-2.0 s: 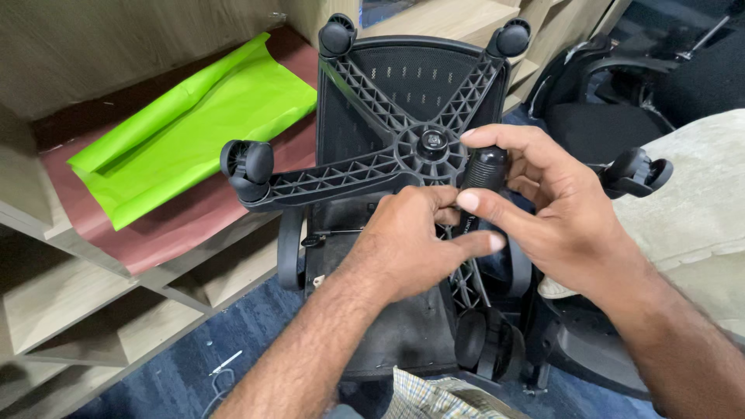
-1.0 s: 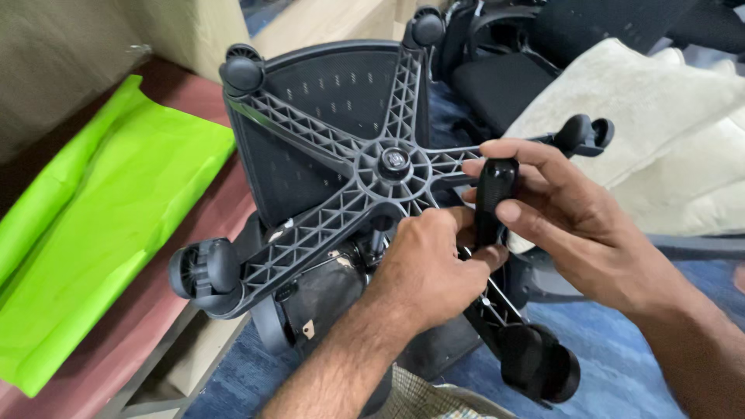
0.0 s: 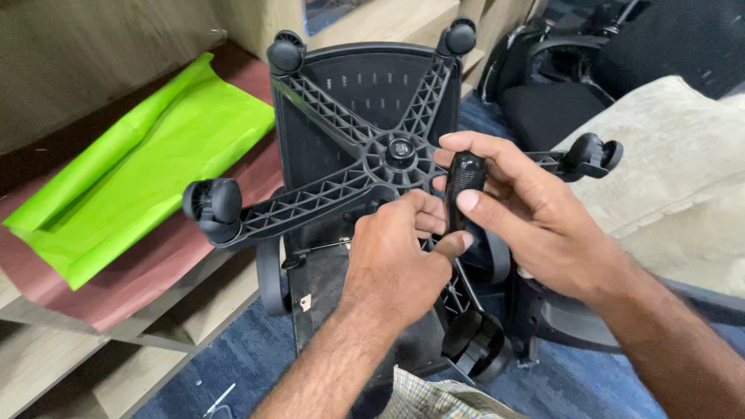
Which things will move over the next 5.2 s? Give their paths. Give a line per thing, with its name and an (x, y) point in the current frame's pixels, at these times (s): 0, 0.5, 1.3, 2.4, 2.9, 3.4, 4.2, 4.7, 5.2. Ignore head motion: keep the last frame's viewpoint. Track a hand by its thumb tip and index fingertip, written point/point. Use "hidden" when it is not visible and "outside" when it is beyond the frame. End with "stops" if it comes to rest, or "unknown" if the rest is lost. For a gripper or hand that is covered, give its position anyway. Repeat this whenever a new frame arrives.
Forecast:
black-handled screwdriver: (460, 214) (456, 218) (454, 214) (454, 206) (448, 198) (446, 197) (449, 203) (459, 204) (457, 205)
left hand: (464, 240)/(445, 223) (479, 248)/(435, 241) (460, 246)/(459, 229) (470, 239)/(462, 227) (456, 227)/(457, 216) (455, 240)/(455, 210) (464, 237)/(444, 233) (478, 242)/(442, 237) (474, 231)/(448, 218)
right hand: (470, 204)/(451, 150) (459, 204)/(440, 163) (450, 213)/(437, 156) (447, 203)/(434, 149) (456, 196)/(442, 144) (457, 189)/(437, 138) (440, 201)/(432, 147) (448, 204)/(442, 148) (454, 203)/(443, 146)

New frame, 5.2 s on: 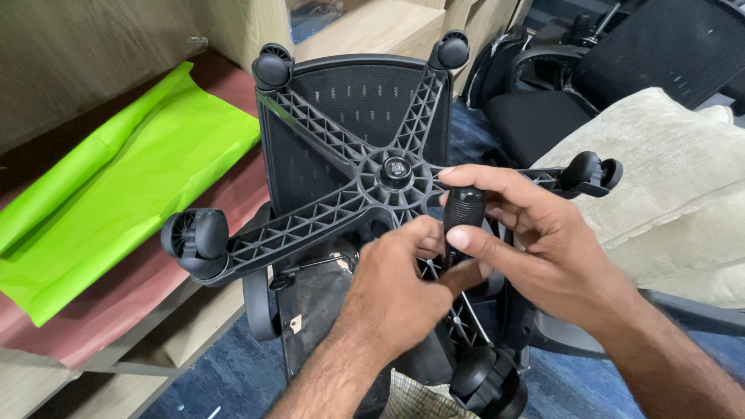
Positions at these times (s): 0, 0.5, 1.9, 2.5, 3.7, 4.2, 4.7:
black-handled screwdriver: (461, 239) (462, 239) (480, 216) (480, 218) (476, 226) (477, 233) (490, 231)
left hand: (480, 267)/(450, 250) (490, 272)/(456, 253) (492, 244)/(460, 255) (487, 250)/(478, 259) (479, 260)/(478, 246) (505, 262)/(483, 267) (509, 259)/(480, 249)
right hand: (458, 238)/(443, 177) (460, 239)/(445, 179) (491, 219)/(483, 132) (465, 217)/(466, 165) (487, 212)/(463, 158) (493, 212)/(466, 166) (492, 212)/(471, 166)

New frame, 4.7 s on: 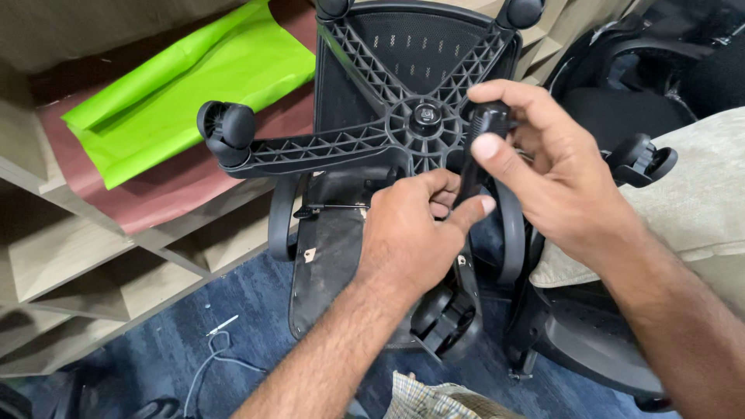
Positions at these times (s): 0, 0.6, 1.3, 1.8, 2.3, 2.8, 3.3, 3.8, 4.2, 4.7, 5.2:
black-handled screwdriver: (476, 172) (463, 167) (454, 167) (455, 163) (460, 155) (469, 166) (456, 168) (449, 159) (461, 164) (464, 160) (464, 157)
left hand: (489, 207)/(468, 195) (467, 202)/(435, 202) (457, 195)/(462, 180) (463, 202)/(438, 194) (453, 188)/(464, 169) (467, 200)/(435, 192) (457, 204)/(430, 198) (444, 189)/(444, 180) (452, 188)/(457, 181) (447, 191)/(466, 185) (470, 190)/(470, 172)
right hand: (478, 147)/(470, 96) (470, 145)/(463, 104) (462, 145)/(455, 98) (466, 138)/(460, 92) (463, 126)/(466, 83) (457, 138)/(466, 106) (468, 136)/(458, 93) (450, 131)/(459, 84) (458, 131)/(475, 98) (477, 124)/(480, 89) (479, 127)/(474, 85)

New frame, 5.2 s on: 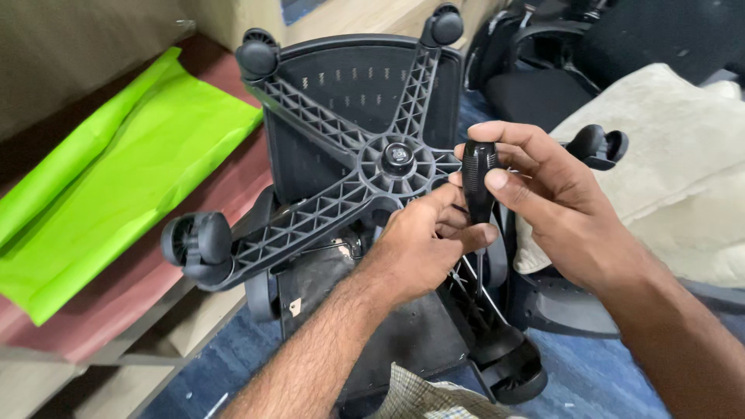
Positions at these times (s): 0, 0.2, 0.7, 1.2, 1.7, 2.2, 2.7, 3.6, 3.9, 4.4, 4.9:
black-handled screwdriver: (478, 206) (476, 210) (489, 210) (483, 169) (452, 189) (446, 176) (448, 198) (483, 211) (496, 215) stops
left hand: (493, 236)/(479, 212) (498, 236)/(478, 230) (488, 231)/(477, 215) (492, 200)/(473, 184) (460, 213)/(446, 204) (452, 210)/(439, 197) (459, 227)/(448, 215) (496, 254)/(483, 214) (497, 264)/(495, 232) (495, 250)/(497, 237) (496, 253)/(500, 238)
right hand: (492, 179)/(474, 138) (473, 201)/(468, 147) (481, 197)/(475, 138) (491, 158)/(488, 85) (454, 177)/(438, 113) (450, 165)/(434, 97) (444, 186)/(433, 130) (473, 204)/(469, 162) (492, 216)/(487, 163) (488, 215)/(488, 155) (508, 218)/(495, 159)

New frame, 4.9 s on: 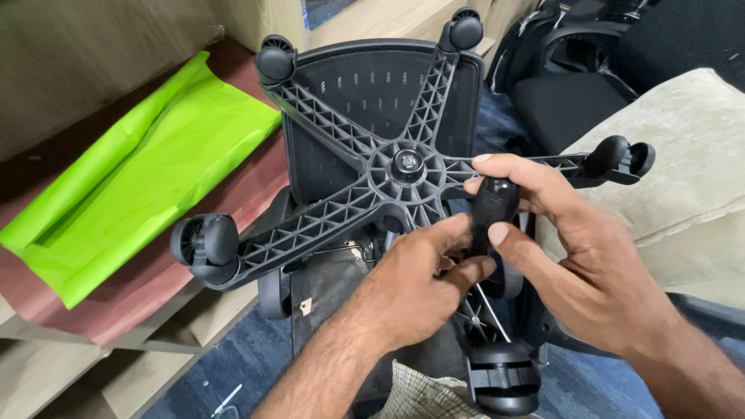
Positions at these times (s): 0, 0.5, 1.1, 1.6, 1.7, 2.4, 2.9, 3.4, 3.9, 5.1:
black-handled screwdriver: (488, 227) (488, 230) (470, 235) (466, 228) (464, 236) (449, 236) (484, 242) (472, 243) (476, 235) (456, 221)
left hand: (486, 267)/(492, 252) (489, 272)/(487, 252) (471, 277)/(473, 248) (460, 273)/(466, 242) (467, 284)/(459, 251) (469, 286)/(466, 233) (504, 283)/(492, 230) (489, 260)/(473, 232) (493, 275)/(460, 248) (468, 281)/(465, 246)
right hand: (496, 233)/(485, 169) (487, 234)/(475, 169) (471, 229)/(456, 178) (460, 230)/(450, 180) (433, 240)/(443, 180) (438, 242)/(437, 179) (481, 253)/(465, 190) (473, 265)/(460, 201) (453, 250)/(452, 189) (447, 240)/(443, 165)

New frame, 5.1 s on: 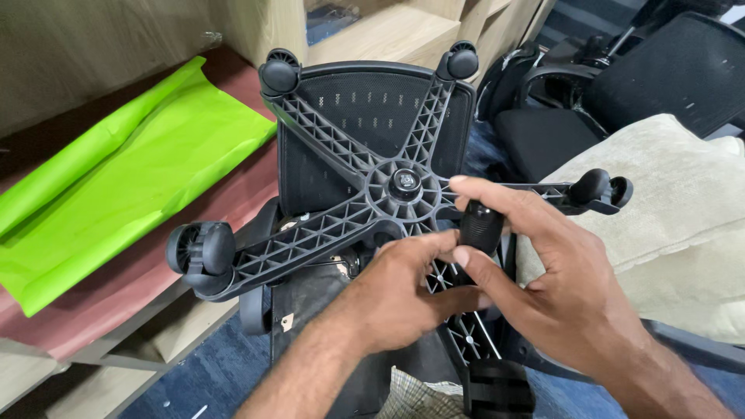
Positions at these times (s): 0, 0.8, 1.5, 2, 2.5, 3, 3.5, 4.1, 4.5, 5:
black-handled screwdriver: (475, 244) (484, 245) (498, 236) (512, 241) (506, 238) (507, 240) (506, 236) (504, 235) (504, 232) (500, 230)
left hand: (486, 301)/(480, 268) (487, 288)/(482, 268) (509, 279)/(496, 257) (509, 282)/(507, 254) (515, 282)/(513, 257) (507, 278)/(519, 252) (503, 282)/(500, 266) (498, 280)/(488, 261) (505, 274)/(510, 255) (513, 278)/(504, 255)
right hand: (466, 262)/(465, 192) (470, 258)/(470, 179) (492, 246)/(487, 176) (508, 240)/(503, 187) (508, 248)/(498, 186) (504, 249)/(497, 184) (511, 241)/(499, 180) (503, 238)/(494, 178) (502, 239)/(494, 164) (493, 243)/(501, 159)

